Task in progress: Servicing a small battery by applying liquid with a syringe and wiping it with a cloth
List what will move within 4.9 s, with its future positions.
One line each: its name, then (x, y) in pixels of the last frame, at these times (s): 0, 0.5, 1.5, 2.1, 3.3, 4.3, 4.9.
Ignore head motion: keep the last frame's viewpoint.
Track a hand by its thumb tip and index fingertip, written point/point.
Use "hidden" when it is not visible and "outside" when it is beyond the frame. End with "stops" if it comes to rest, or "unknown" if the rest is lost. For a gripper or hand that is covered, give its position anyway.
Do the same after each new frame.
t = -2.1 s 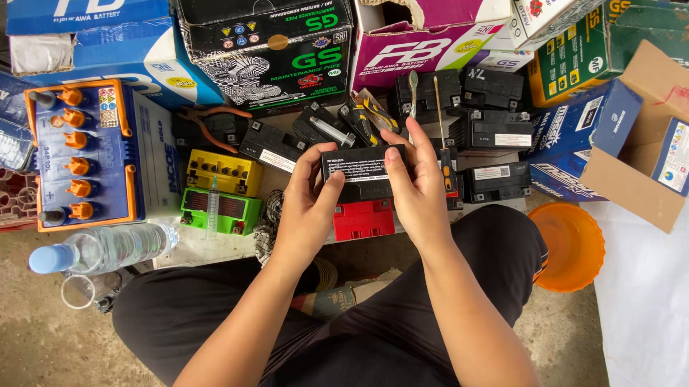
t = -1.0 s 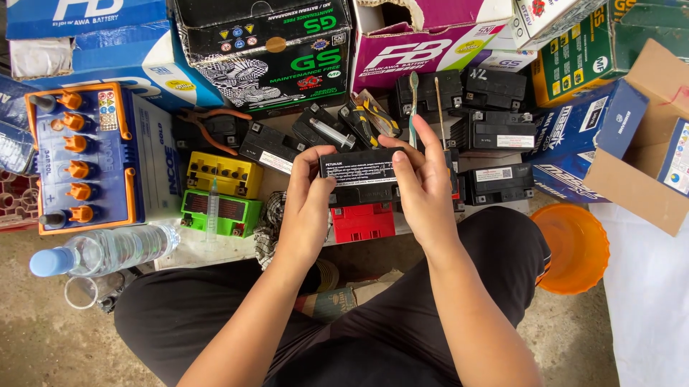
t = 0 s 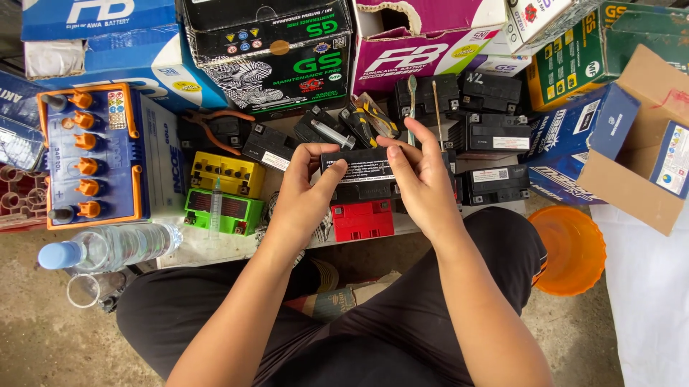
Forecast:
small black battery with white warning text: (363, 174) (363, 173) (361, 173) (361, 173) (354, 180) (266, 217) (275, 221)
checkered cloth: (273, 220) (273, 220) (273, 220) (273, 220) (300, 222) (290, 298) (283, 304)
left hand: (344, 165)/(340, 151) (343, 161)/(338, 148) (332, 177)/(333, 144) (331, 177)/(328, 145) (304, 249)/(311, 222) (283, 311)/(295, 295) (276, 315)/(291, 305)
right hand: (391, 152)/(404, 122) (381, 169)/(394, 131) (392, 161)/(391, 136) (396, 167)/(407, 127) (367, 208)/(347, 149) (278, 240)/(269, 180) (286, 240)/(272, 195)

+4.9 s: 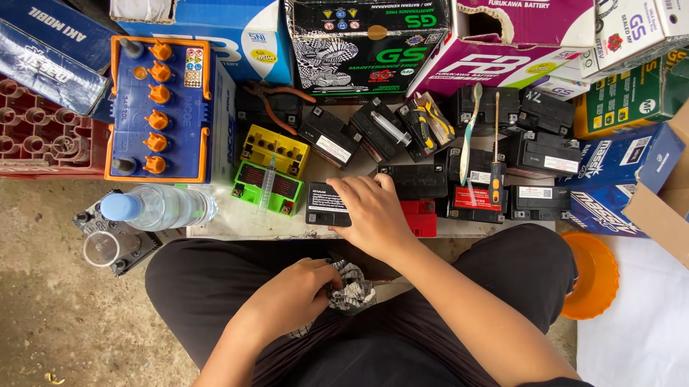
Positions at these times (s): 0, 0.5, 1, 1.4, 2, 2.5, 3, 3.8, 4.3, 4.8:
small black battery with white warning text: (340, 204) (337, 204) (399, 221) stops
checkered cloth: (347, 287) (349, 282) (330, 260) (359, 228) (418, 170) (465, 185) stops
clear syringe with green needle hub: (267, 185) (267, 185) (267, 185) (267, 185) (267, 185) (344, 205) (516, 247) (493, 219) (500, 227) (508, 265)
left hand: (321, 298)/(337, 291) (317, 294)/(339, 280) (306, 274)/(323, 253) (346, 251)/(358, 229) (265, 228)/(275, 208) (336, 264)/(347, 240) (481, 277)/(506, 246) (493, 241)/(498, 220) (498, 254)/(506, 236) (490, 293)/(504, 276)
right hand: (333, 225)/(331, 178) (333, 225)/(329, 182) (344, 241)/(348, 191) (355, 250)/(366, 211) (400, 180)/(428, 146) (414, 216)/(431, 186) (531, 243)/(514, 229) (511, 207)/(489, 203) (515, 215)/(493, 212) (497, 276)/(490, 255)

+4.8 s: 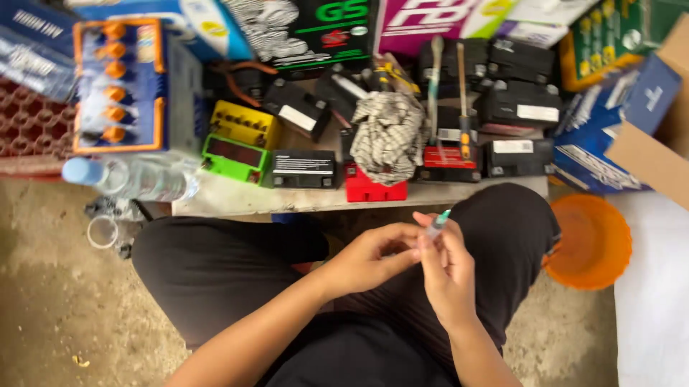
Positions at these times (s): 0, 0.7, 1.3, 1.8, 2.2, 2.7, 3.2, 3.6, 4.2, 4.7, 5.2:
clear syringe with green needle hub: (434, 229) (369, 210) (365, 217) (348, 236) (343, 235) (341, 236) (337, 234) (336, 232) (330, 230) (319, 231) (302, 224)
clear needle cap: hidden hidden (448, 163) (392, 178) (373, 175) (363, 179) (358, 178) (354, 178) (333, 195) (323, 201) (295, 193)
left hand: (415, 259)/(429, 240) (374, 234)/(370, 216) (366, 242)/(364, 220) (352, 259)/(349, 234) (349, 260)/(346, 234) (345, 258)/(343, 235) (340, 256)/(337, 234) (337, 254)/(336, 233) (331, 252)/(330, 231) (318, 250)/(325, 228) (303, 248)/(307, 226)
right hand: (420, 241)/(415, 221) (411, 168)/(412, 156) (434, 176)/(434, 159) (385, 186)/(386, 166) (376, 182)/(375, 162) (368, 187)/(369, 166) (369, 184)/(368, 165) (366, 186)/(364, 168) (347, 201)/(345, 183) (337, 206)/(332, 196) (316, 208)/(309, 196)

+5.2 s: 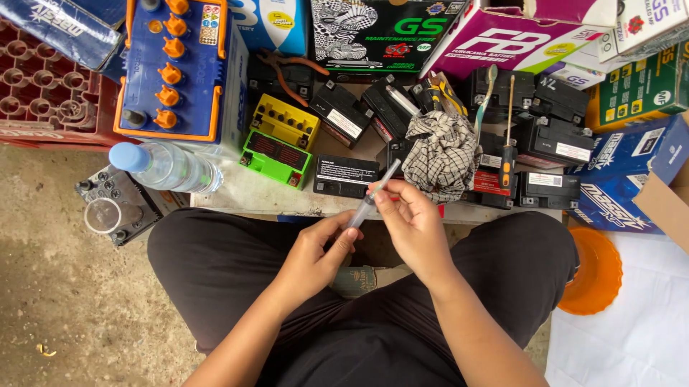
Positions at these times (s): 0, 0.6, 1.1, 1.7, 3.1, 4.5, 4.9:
clear syringe with green needle hub: (363, 210) (328, 170) (356, 104) (345, 108) hidden (393, 99) (388, 101)
clear needle cap: (388, 175) (335, 122) (348, 59) (320, 83) hidden (436, 82) (436, 91)
left hand: (352, 234)/(358, 214) (324, 199)/(321, 168) (334, 199)/(336, 175) (316, 186)/(320, 167) (276, 188)/(242, 158) stops
right hand: (376, 196)/(368, 183) (324, 194)/(328, 169) (350, 124)/(360, 106) (352, 123)/(356, 99) (315, 122)/(316, 111) (449, 72)/(451, 66) (448, 76)/(465, 60)

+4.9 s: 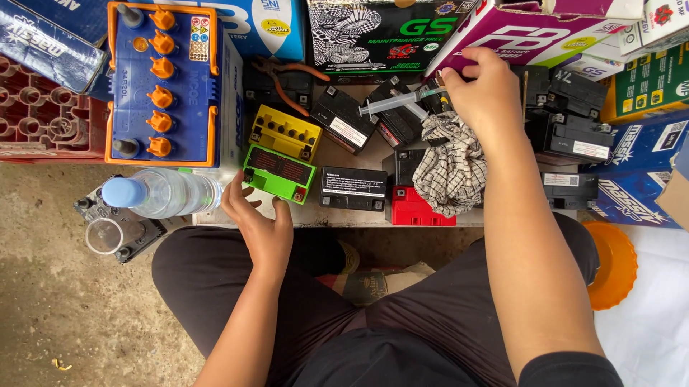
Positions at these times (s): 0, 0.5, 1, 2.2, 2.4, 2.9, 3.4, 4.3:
checkered cloth: (451, 167) (451, 167) (451, 167) (451, 167) (451, 167) (451, 167) (483, 163) (495, 174)
small green battery: (279, 174) (279, 174) (273, 172) (348, 183) (355, 188) (351, 187) (371, 183) (441, 163)
left hand: (276, 204)/(242, 172) (270, 206)/(232, 177) (266, 206)/(239, 173) (322, 224)/(305, 192) (328, 227)/(309, 196) (350, 219)/(330, 150) (382, 216)/(337, 157) (449, 197)/(407, 138)
right hand: (450, 76)/(467, 58) (277, 201)/(279, 142) (292, 203)/(299, 154) (360, 213)/(371, 155) (366, 217)/(377, 162) (440, 173)/(498, 122) (499, 178)/(510, 163) (511, 178)/(522, 159)

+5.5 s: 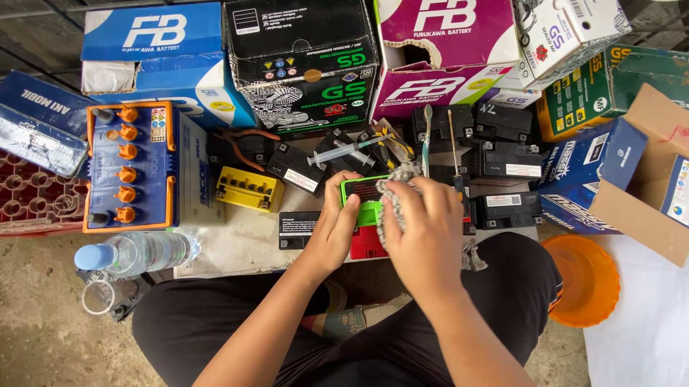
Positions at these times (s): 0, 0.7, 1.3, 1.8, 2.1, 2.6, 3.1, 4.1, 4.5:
right hand: (387, 200)/(387, 187) (362, 211)/(360, 200) (374, 210)/(373, 196) (370, 218)/(365, 206) (363, 209)/(363, 194) (377, 202)/(376, 190) (382, 193)/(384, 185) (394, 216)/(394, 203) (365, 205)/(365, 193)

